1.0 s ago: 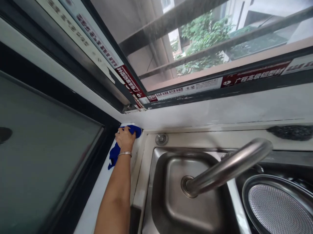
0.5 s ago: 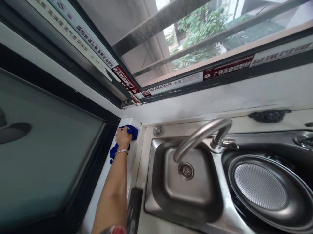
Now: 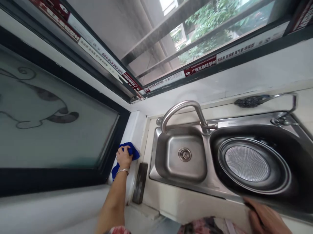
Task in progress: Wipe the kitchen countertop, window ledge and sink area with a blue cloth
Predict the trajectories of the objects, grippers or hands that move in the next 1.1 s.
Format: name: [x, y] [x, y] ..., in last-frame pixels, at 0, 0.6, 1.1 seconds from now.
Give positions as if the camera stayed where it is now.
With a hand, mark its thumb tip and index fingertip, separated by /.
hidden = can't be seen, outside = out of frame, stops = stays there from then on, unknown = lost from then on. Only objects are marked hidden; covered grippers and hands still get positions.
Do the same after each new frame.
blue cloth: [126, 156] [119, 179] [123, 174]
left hand: [131, 155]/[129, 148] [119, 178]/[122, 171] [126, 173]/[123, 169]

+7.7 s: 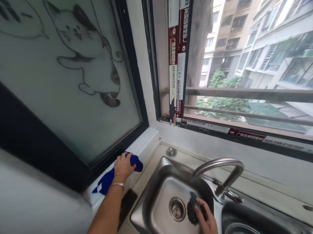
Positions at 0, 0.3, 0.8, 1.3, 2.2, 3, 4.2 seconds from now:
blue cloth: [117, 173] [113, 178] [112, 175] [124, 162] [128, 157] stops
dark scouring pad: [193, 208] [174, 158] [152, 131] stops
left hand: [133, 163]/[131, 154] [128, 172]/[127, 156] [129, 172]/[128, 157] [141, 157]/[138, 147] [146, 150]/[143, 143] stops
right hand: [191, 199]/[190, 194] [172, 160]/[173, 156] [151, 132]/[152, 128] [151, 131]/[151, 131] stops

